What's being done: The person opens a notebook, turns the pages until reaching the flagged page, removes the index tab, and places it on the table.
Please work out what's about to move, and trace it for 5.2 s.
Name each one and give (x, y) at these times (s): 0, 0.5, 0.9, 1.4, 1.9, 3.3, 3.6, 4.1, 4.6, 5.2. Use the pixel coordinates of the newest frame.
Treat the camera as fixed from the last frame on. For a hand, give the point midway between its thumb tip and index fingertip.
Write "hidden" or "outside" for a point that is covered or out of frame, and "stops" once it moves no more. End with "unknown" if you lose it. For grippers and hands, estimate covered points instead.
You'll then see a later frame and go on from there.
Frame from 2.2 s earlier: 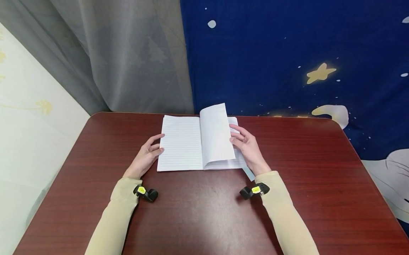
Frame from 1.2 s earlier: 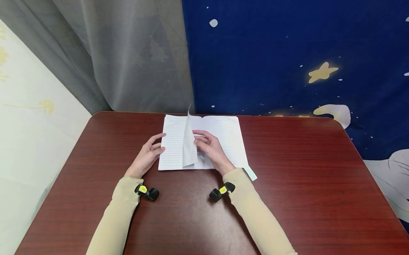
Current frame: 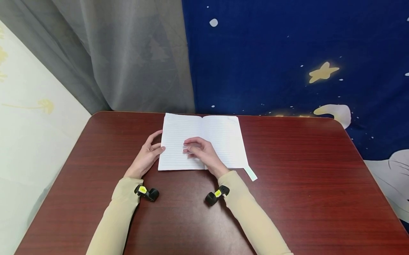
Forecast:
right hand: (181, 145) (195, 141) (209, 140) (223, 139) (233, 141) (233, 143) (234, 140) (234, 133) (229, 129) (214, 131)

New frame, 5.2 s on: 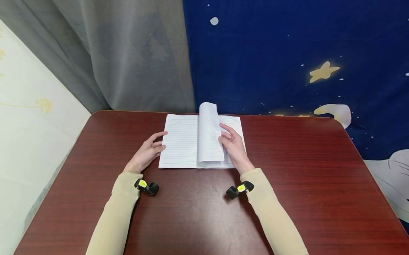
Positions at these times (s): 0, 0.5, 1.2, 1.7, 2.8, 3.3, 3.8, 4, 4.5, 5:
right hand: (214, 130) (200, 134) (183, 135) (176, 140) (216, 135) (233, 139) (232, 143) (231, 144) (232, 142) (234, 137)

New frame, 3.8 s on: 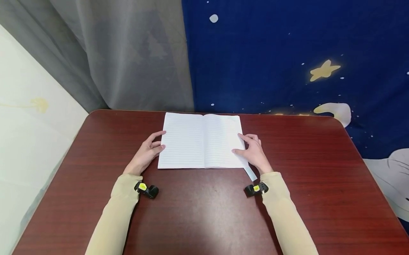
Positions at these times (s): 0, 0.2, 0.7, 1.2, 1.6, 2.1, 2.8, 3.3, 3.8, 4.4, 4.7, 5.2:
right hand: (231, 143) (231, 143) (231, 142) (234, 136) (234, 133) (231, 132) (212, 132) (195, 132) (177, 136) (168, 143) (167, 146) (170, 149)

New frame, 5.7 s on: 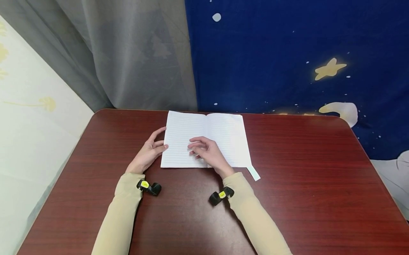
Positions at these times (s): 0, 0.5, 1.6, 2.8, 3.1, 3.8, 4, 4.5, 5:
right hand: (186, 145) (209, 140) (238, 143) (238, 141) (240, 138) (239, 130) (237, 129) (221, 127) (201, 130)

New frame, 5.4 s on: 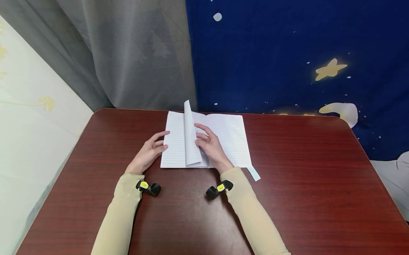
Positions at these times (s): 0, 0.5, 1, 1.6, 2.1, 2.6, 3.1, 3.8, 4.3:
right hand: (189, 132) (177, 136) (173, 139) (178, 141) (190, 140) (207, 139) (224, 138) (237, 142) (237, 144)

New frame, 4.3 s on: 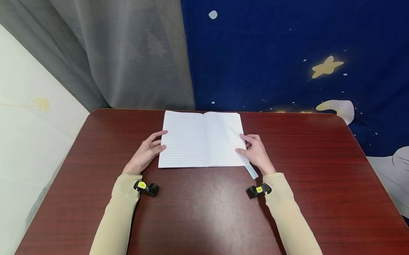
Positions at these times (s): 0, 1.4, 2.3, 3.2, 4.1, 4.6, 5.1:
right hand: (234, 143) (236, 135) (223, 131) (198, 135) (177, 140) (178, 140) (187, 141)

